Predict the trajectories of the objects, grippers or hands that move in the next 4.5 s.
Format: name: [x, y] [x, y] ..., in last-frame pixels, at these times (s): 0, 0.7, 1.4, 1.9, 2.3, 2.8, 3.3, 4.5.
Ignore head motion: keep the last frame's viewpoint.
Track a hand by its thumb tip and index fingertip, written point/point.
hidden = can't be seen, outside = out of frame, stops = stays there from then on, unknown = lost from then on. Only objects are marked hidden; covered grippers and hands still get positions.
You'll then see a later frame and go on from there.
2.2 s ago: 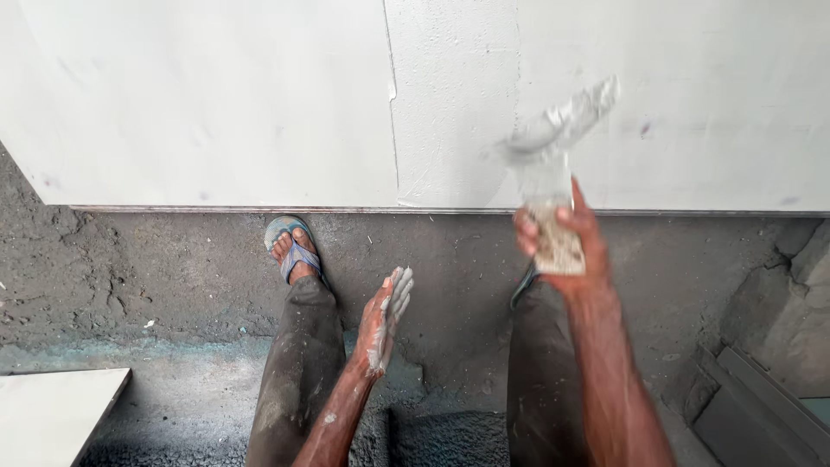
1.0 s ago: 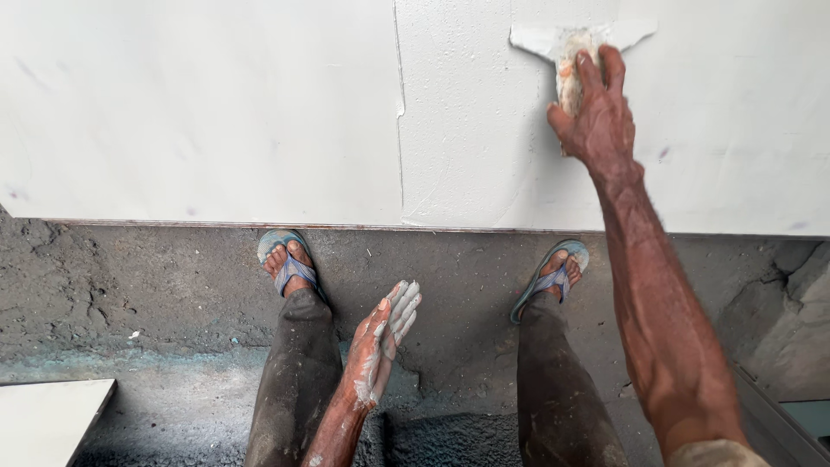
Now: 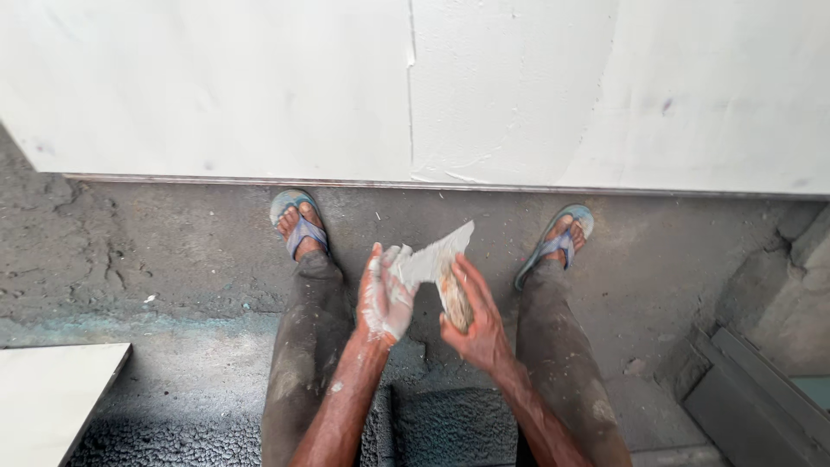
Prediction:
T-shaped putty scraper: [441, 269] [496, 176] outside outside [467, 94] [486, 287] [426, 335] [646, 52]
left hand: [373, 250]/[398, 246] [335, 235]/[378, 220] [322, 227]/[363, 207] [320, 228]/[363, 208] [304, 232]/[346, 211] [358, 255]/[375, 236] [365, 263]/[412, 233] [403, 254]/[419, 246]
right hand: [446, 322]/[456, 266] [487, 211]/[512, 173] [459, 3]/outside outside [462, 136]/[481, 99] [497, 319]/[492, 272] [439, 394]/[439, 335] [632, 124]/[656, 60]

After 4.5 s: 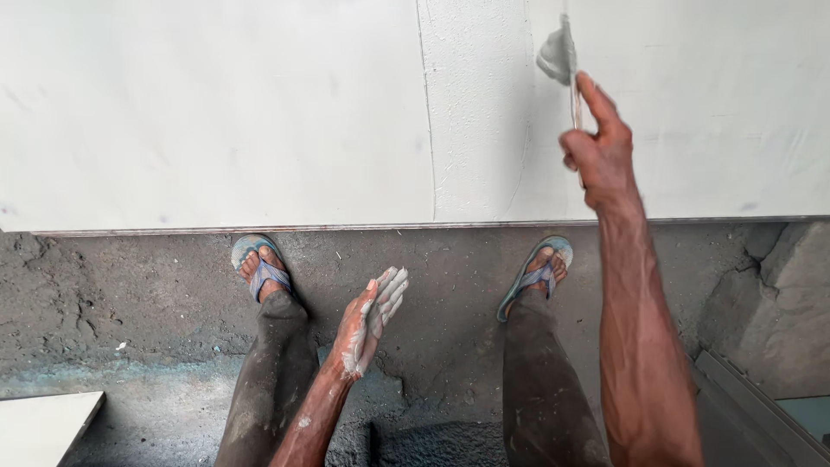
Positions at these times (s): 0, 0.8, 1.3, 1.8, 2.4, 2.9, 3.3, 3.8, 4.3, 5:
T-shaped putty scraper: [571, 80] [570, 26] [566, 141] [481, 239] [416, 353] [469, 137] [240, 28] [528, 5] [492, 12] [485, 6]
left hand: [368, 284]/[388, 273] [362, 283]/[384, 274] [356, 285]/[380, 272] [353, 295]/[375, 279] [361, 292]/[400, 268] [347, 273]/[380, 258] [345, 278]/[375, 261] [329, 277]/[360, 260] unknown
right hand: [567, 145]/[581, 86] [561, 62]/outside [547, 184]/[574, 137] [459, 267]/[486, 236] [418, 403]/[424, 349] [469, 190]/[482, 135] [294, 89]/[256, 23] [536, 73]/[542, 5] [479, 69]/[505, 16] [472, 63]/[495, 7]

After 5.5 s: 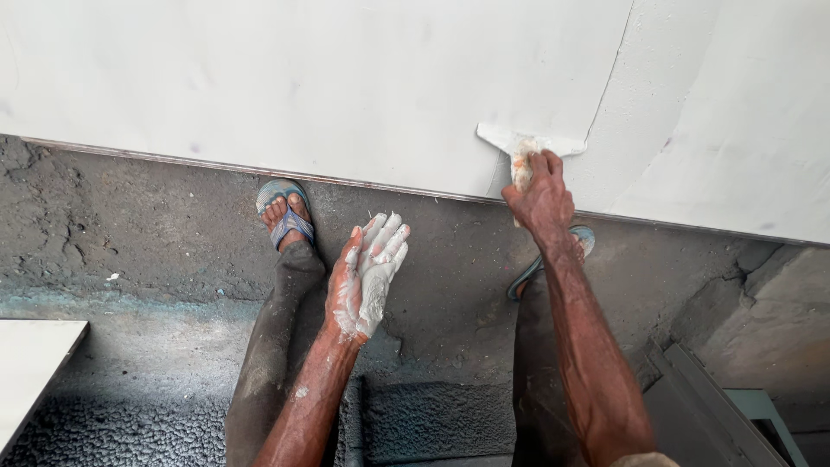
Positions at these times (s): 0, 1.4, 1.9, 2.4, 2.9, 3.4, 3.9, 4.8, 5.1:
T-shaped putty scraper: [527, 154] outside outside outside [751, 25] [709, 32] [693, 87] [576, 260] [567, 330]
left hand: [351, 233]/[380, 220] outside outside [807, 357]/[803, 330] [553, 270]/[568, 262] [540, 259]/[554, 255] [530, 260]/[545, 254] [509, 268]/[509, 257] [526, 268]/[546, 265]
right hand: [514, 194]/[539, 159] outside/[801, 388] outside outside [722, 81]/[766, 27] [689, 63]/[726, 12] [666, 130]/[700, 88] [564, 291]/[584, 256] [565, 377]/[577, 328]

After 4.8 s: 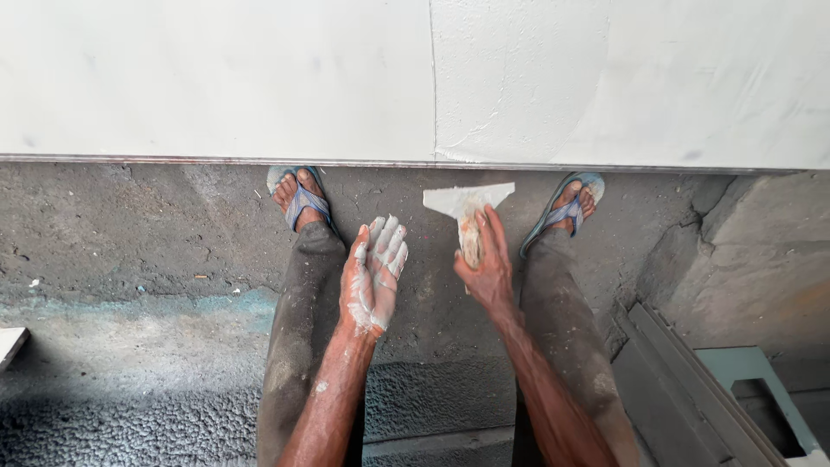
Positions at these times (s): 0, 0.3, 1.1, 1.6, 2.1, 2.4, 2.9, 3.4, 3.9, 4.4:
T-shaped putty scraper: [471, 217] [424, 297] outside outside outside outside [450, 189] [540, 318] [477, 305] [524, 26]
left hand: [360, 228]/[381, 218] [390, 228]/[431, 224] [340, 210]/[387, 195] [328, 200]/[378, 183] [329, 200]/[379, 181] [316, 203]/[366, 184] [265, 220]/[317, 194] [387, 244]/[451, 243] [330, 239]/[401, 197] [374, 219]/[422, 204]
right hand: [459, 254]/[480, 211] [424, 352]/[432, 294] [478, 15]/outside outside outside outside [443, 222]/[461, 185] [574, 383]/[520, 317] [497, 358]/[488, 298] [505, 93]/[544, 36]

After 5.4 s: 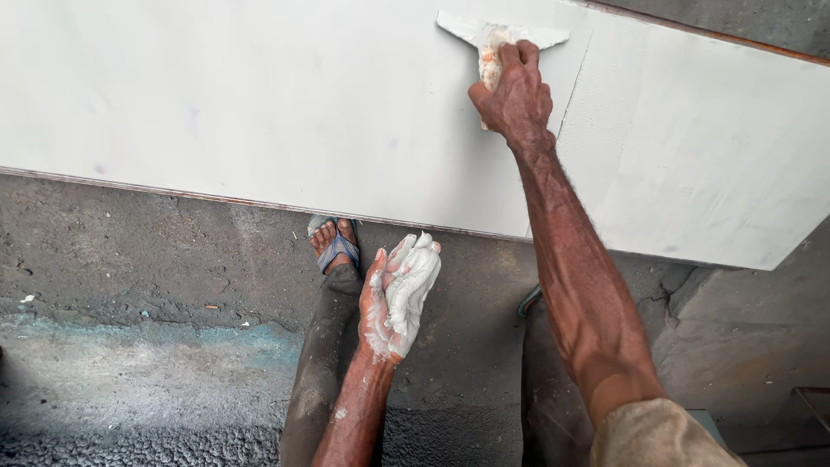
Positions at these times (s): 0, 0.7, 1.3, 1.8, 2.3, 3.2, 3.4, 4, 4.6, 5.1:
T-shaped putty scraper: [497, 51] [409, 23] [544, 293] [553, 417] [651, 113] [625, 92] [613, 150] [545, 257] [491, 349] [540, 335]
left hand: [379, 260]/[413, 244] [392, 258]/[423, 240] [445, 269]/[467, 250] [520, 350]/[526, 335] [462, 293]/[463, 276] [452, 286]/[457, 271] [452, 286]/[458, 272] [472, 296]/[474, 280] [451, 288]/[465, 269] [458, 277]/[507, 271]
right hand: [487, 101]/[509, 61] [443, 89]/[423, 21] [557, 316]/[533, 279] [594, 404]/[550, 421] [632, 152]/[664, 110] [606, 131]/[641, 85] [593, 187]/[622, 150] [518, 279]/[550, 257] [488, 396]/[496, 347] [564, 368]/[530, 328]

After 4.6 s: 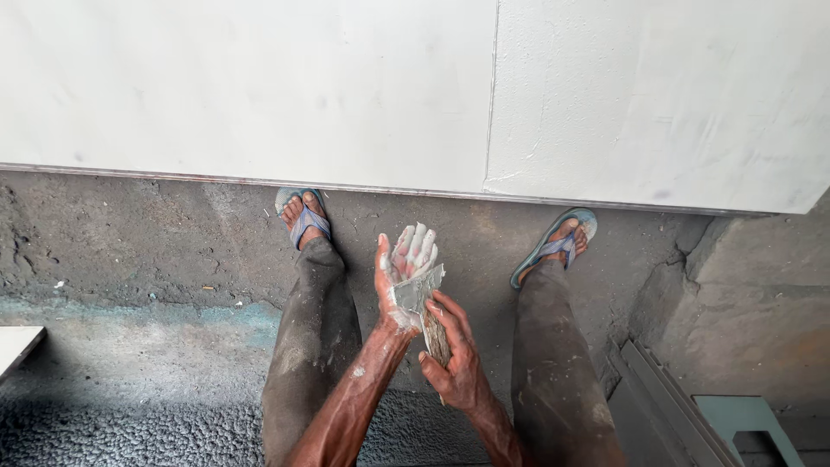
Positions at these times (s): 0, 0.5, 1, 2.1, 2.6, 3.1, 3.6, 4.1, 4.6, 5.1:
T-shaped putty scraper: [427, 306] [478, 289] [527, 62] [516, 5] [482, 231] [619, 344] [633, 363] outside outside [734, 315]
left hand: [376, 240]/[410, 229] [377, 225]/[437, 220] [353, 216]/[403, 209] [328, 212]/[376, 205] [312, 222]/[359, 212] [465, 242]/[529, 242] [510, 270]/[597, 224] outside [766, 327]/outside [399, 239]/[451, 222]
right hand: [422, 356]/[432, 304] [503, 323]/[469, 282] [513, 110]/[546, 63] [504, 58]/[529, 3] [471, 253]/[488, 218] [647, 407]/[593, 331] [639, 417]/[644, 347] outside outside [786, 380]/[680, 314]

